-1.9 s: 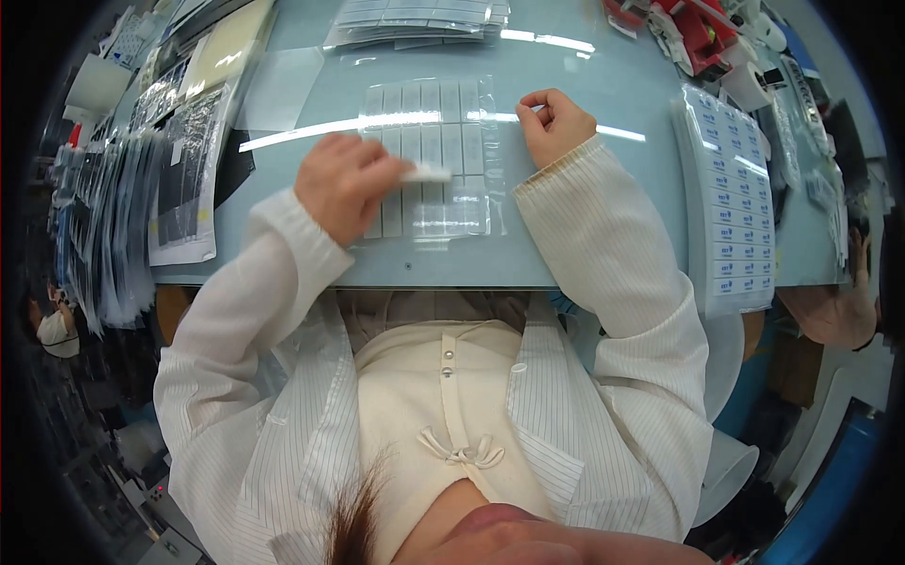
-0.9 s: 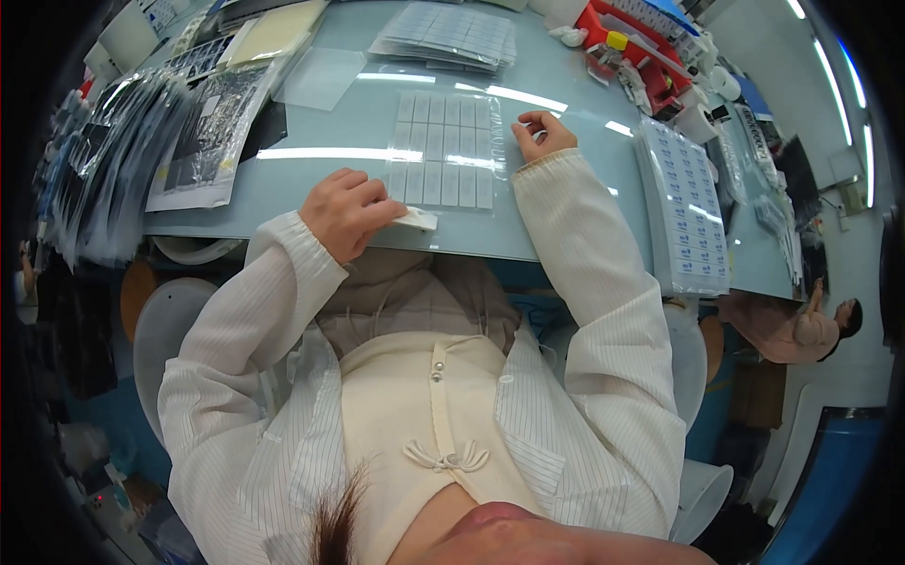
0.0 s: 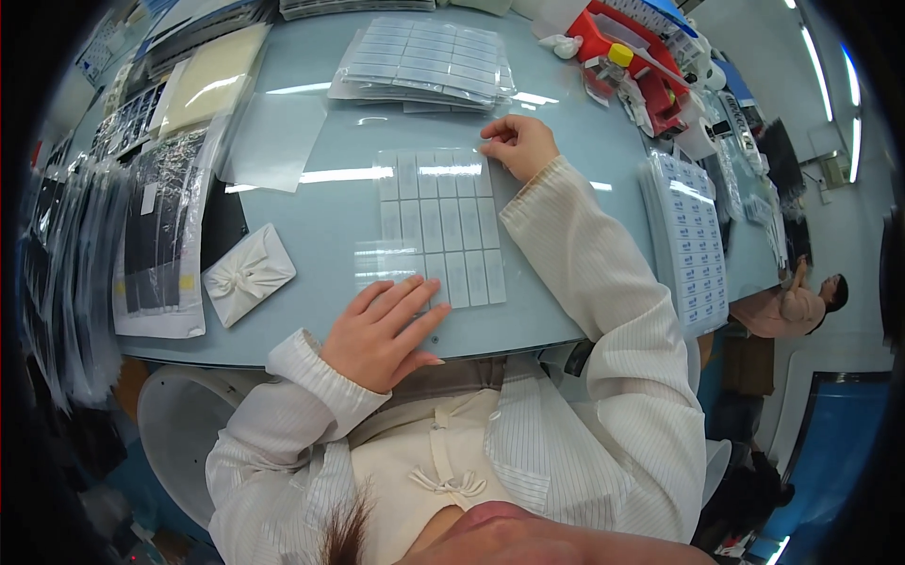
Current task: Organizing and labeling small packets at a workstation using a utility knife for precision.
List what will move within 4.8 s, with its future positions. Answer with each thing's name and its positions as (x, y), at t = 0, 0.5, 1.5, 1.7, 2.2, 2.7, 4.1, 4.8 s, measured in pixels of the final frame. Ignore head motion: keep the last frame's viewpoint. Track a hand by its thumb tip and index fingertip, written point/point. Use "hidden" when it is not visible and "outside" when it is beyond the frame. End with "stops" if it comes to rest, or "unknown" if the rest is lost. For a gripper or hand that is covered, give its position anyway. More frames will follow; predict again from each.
sheet of white labels: (440, 226) (440, 226) (440, 226) (440, 226) (440, 226) (440, 226) (440, 267) (442, 287)
clear plastic film sheet: (441, 223) (431, 213) (377, 320) (372, 337) (362, 403) (437, 250) hidden hidden
right hand: (484, 151)/(484, 134) (478, 205)/(469, 193) (428, 394)/(411, 384) (420, 428)/(399, 410) (385, 494)/(371, 482) (442, 227)/(441, 221) (628, 91)/(629, 86) (497, 206)/(493, 194)

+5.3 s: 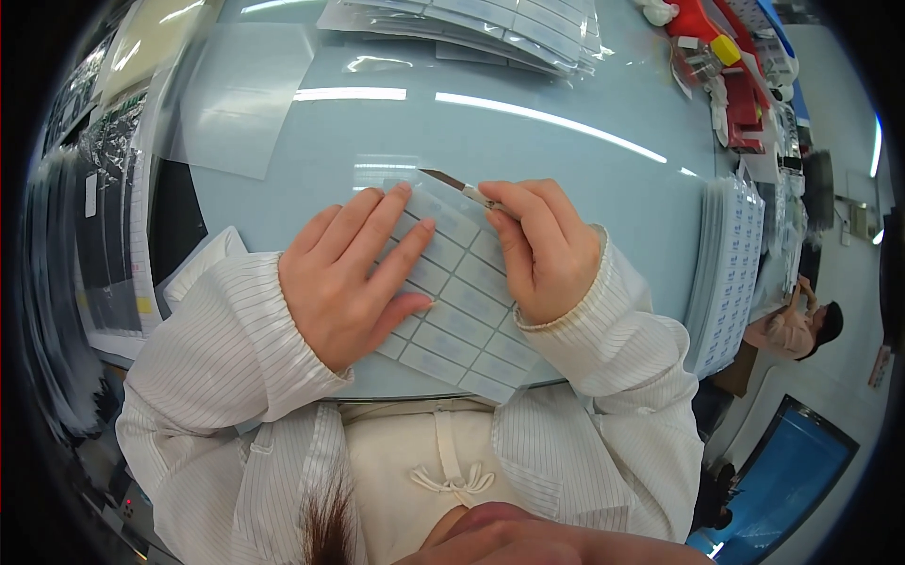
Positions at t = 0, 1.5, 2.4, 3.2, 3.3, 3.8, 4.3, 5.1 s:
sheet of white labels: (455, 294) (455, 294) (455, 294) (455, 294) (455, 294) (442, 263) (462, 274) (468, 275)
white-handled utility knife: (478, 196) (485, 217) (576, 286) (636, 322) (645, 317) (601, 302) (558, 250) (565, 270)
left hand: (405, 300)/(423, 227) (407, 294)/(418, 228) (402, 285)/(413, 223) (408, 287)/(426, 217) (434, 321)/(462, 242) (453, 346)/(480, 251) (496, 352)/(524, 228) (495, 349)/(527, 227)
right hand: (505, 210)/(495, 190) (522, 234)/(499, 218) (603, 301)/(591, 288) (644, 331)/(643, 319) (644, 326)/(648, 314) (601, 311)/(612, 294) (561, 264)/(568, 241) (570, 288)/(571, 276)

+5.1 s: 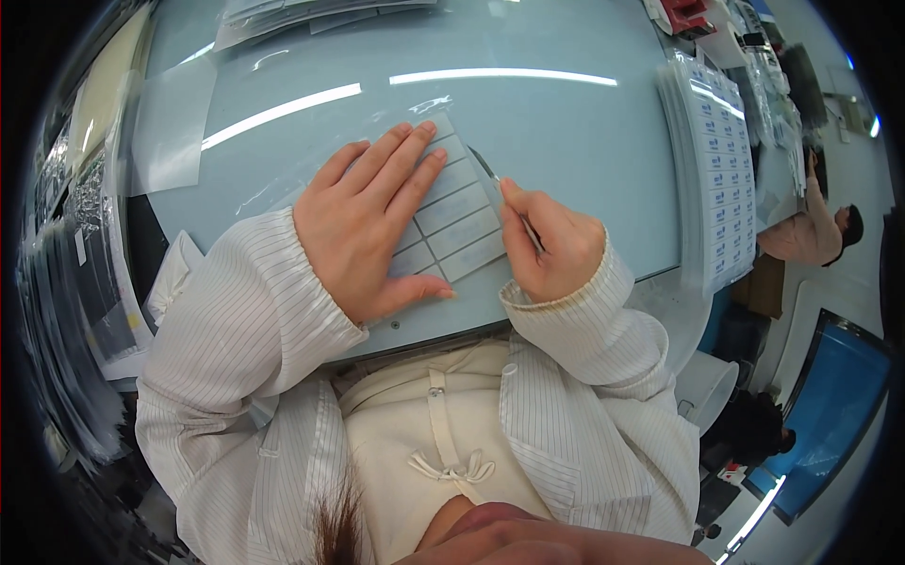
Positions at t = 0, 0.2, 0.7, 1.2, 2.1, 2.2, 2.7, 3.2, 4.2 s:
sheet of white labels: (394, 218) (394, 218) (394, 218) (391, 218) (371, 221) stops
white-handled utility knife: (503, 189) (521, 233) (553, 296) (594, 131) stops
narrow clear film strip: hidden hidden hidden (385, 109) (482, 260) (429, 266) hidden hidden hidden
right hand: (515, 207)/(511, 193) (534, 252)/(529, 241) (566, 312)/(562, 301) (548, 218)/(562, 186) (485, 270)/(477, 240) (461, 287)/(449, 249) (461, 241)/(446, 211) (523, 171)/(516, 144) (493, 269)/(490, 188)

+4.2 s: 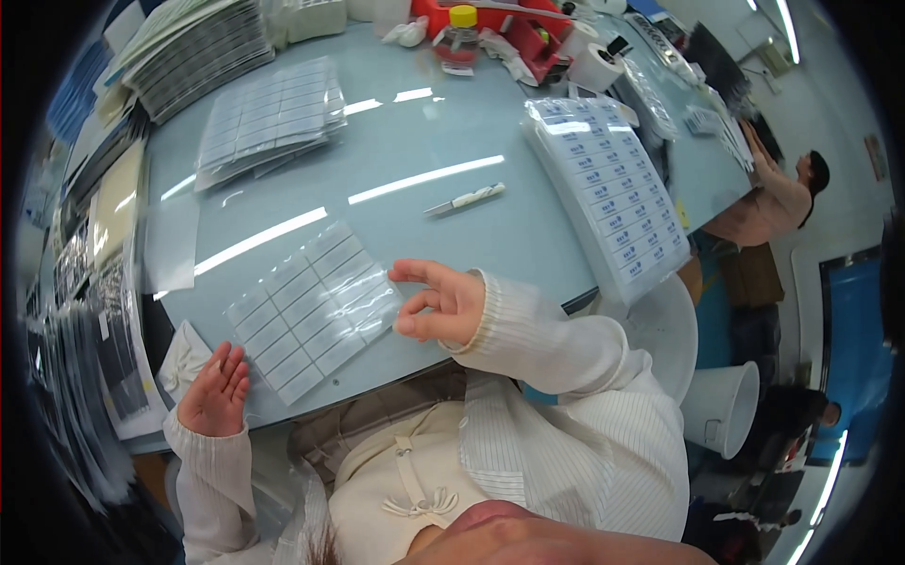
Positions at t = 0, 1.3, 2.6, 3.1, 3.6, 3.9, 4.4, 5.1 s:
sheet of white labels: (311, 311) (432, 161) (459, 135) stops
white-handled utility knife: (468, 199) (534, 186) stops
sheet of white labels: hidden hidden (274, 111) (270, 112) (263, 116) (298, 265) (305, 297) (306, 304)
left hand: (210, 368)/(222, 343) (403, 86)/(419, 73) (270, 157)/(270, 111) (235, 161)/(250, 140) (240, 159)/(234, 153) (296, 322)/(298, 311) (317, 359)/(315, 344) (233, 161)/(238, 146)
right hand: (405, 329)/(403, 271) (533, 208)/(546, 214) (532, 211)/(544, 204) (451, 223)/(455, 216) (435, 227)/(437, 224) (435, 233)/(438, 228) (395, 338)/(365, 287) (397, 311)/(391, 279)

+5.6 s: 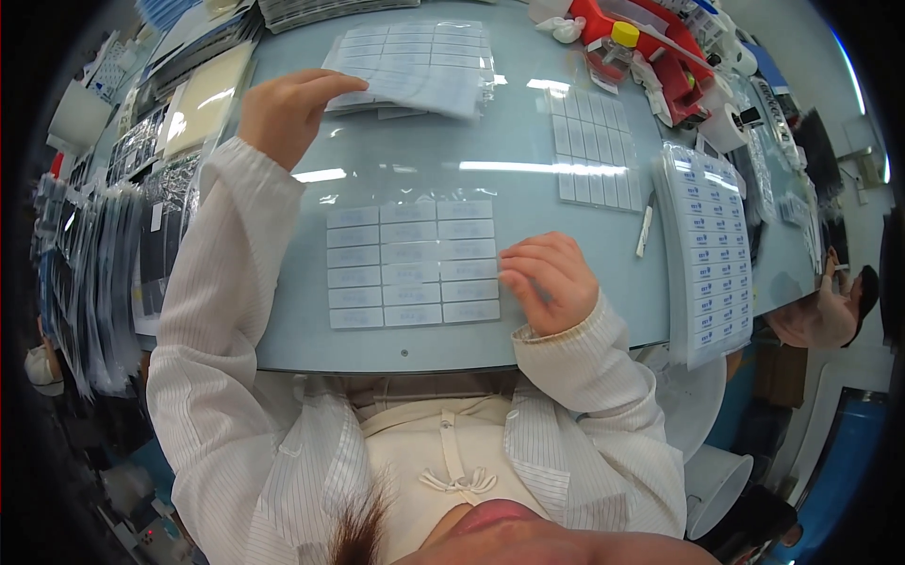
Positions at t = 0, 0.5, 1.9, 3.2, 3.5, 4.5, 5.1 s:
sheet of white labels: (406, 78) (343, 269) (415, 261) (463, 253) (464, 254) (428, 261) (430, 261)
left hand: (336, 97)/(352, 95) (329, 229)/(322, 265) (330, 223)/(331, 189) (330, 343)/(322, 308) (330, 345)/(319, 316) (339, 360)/(340, 344) (354, 365)/(356, 338)
right hand: (509, 274)/(516, 262) (501, 269)/(492, 192) (498, 284)/(510, 241) (522, 282)/(540, 232) stops

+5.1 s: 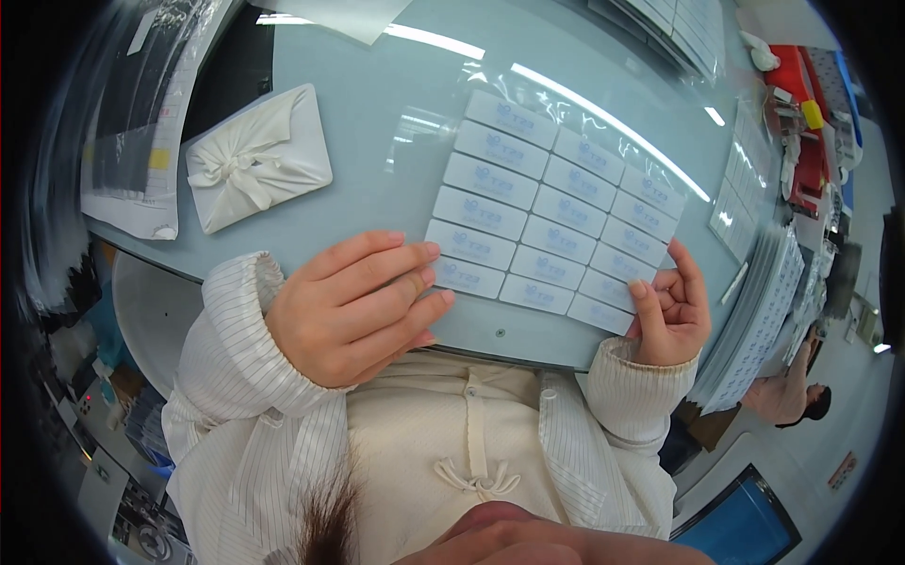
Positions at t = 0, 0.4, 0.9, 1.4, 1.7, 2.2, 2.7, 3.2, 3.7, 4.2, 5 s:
sheet of white labels: (563, 218) (563, 223) (558, 224) (547, 225) (541, 224) (537, 222) (540, 220) (559, 220) stops
left hand: (417, 326)/(438, 295) (413, 324)/(431, 299) (411, 324)/(429, 302) (418, 321)/(436, 292) (417, 315)/(443, 282) (413, 293)/(447, 264) (405, 287)/(448, 258) (444, 275)/(499, 218) (491, 215)/(563, 134) (511, 183)/(571, 116) outside
right hand: (633, 281)/(668, 241) (629, 291)/(667, 248) (625, 291)/(664, 244) (627, 297)/(666, 251) (626, 307)/(673, 258) (583, 333)/(626, 263) (593, 323)/(629, 260) (593, 328)/(639, 254) (591, 268)/(632, 184) (604, 229)/(633, 172) (615, 215)/(652, 166)

